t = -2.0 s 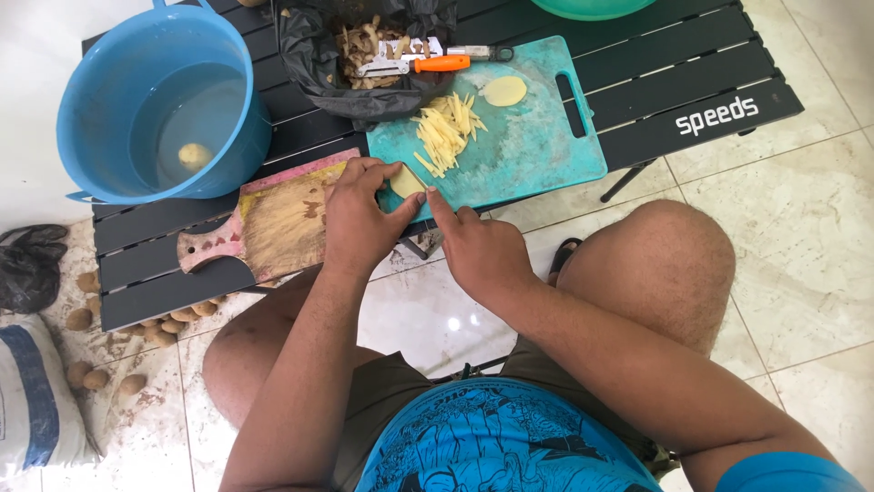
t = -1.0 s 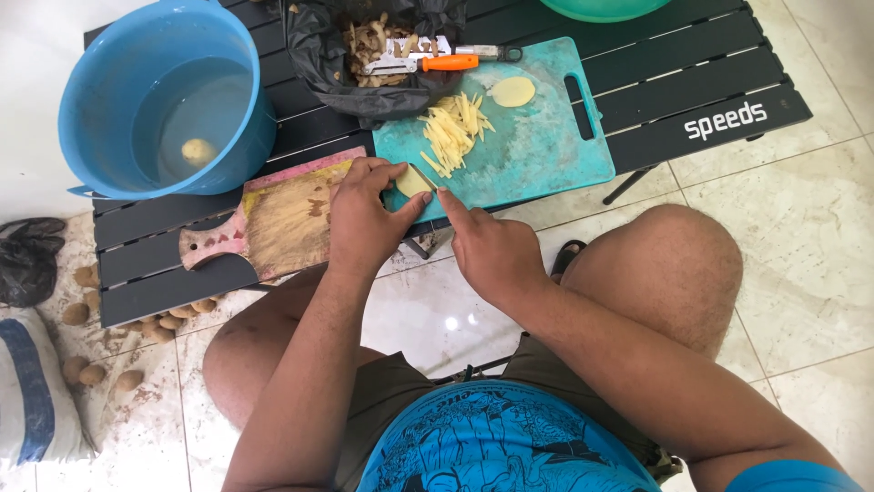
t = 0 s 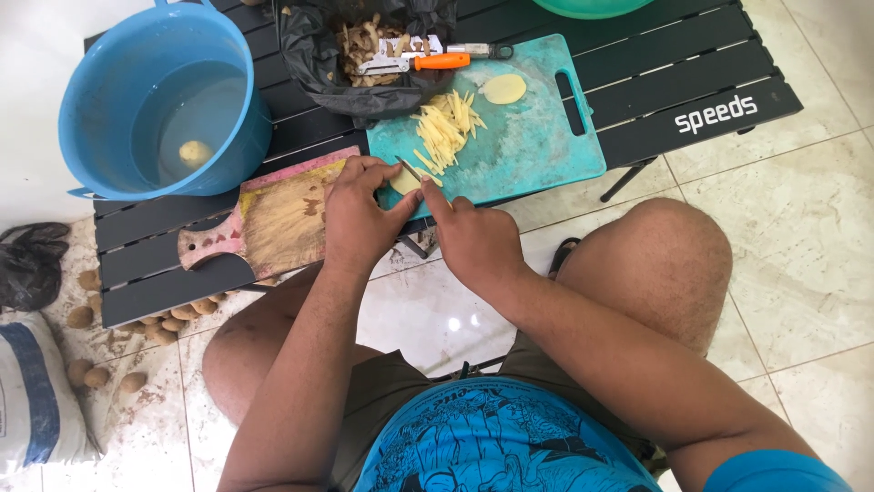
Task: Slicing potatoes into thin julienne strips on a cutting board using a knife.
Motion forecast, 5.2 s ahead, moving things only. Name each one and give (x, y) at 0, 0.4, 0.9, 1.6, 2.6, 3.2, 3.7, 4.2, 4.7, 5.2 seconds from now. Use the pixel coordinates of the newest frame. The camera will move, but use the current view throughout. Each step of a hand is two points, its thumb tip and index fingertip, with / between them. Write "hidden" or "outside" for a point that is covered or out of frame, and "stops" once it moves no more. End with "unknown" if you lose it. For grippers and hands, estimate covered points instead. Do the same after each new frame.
small kitchen knife: (411, 171) (425, 166) (423, 181) (434, 169) (416, 177) (411, 177) (413, 171) (416, 174) stops
right hand: (444, 221)/(429, 184) (457, 211)/(440, 177) (451, 217)/(438, 194) (470, 203)/(450, 170) (457, 227)/(433, 188) (448, 222)/(429, 192) (449, 218)/(431, 179) (451, 221)/(435, 184) stops

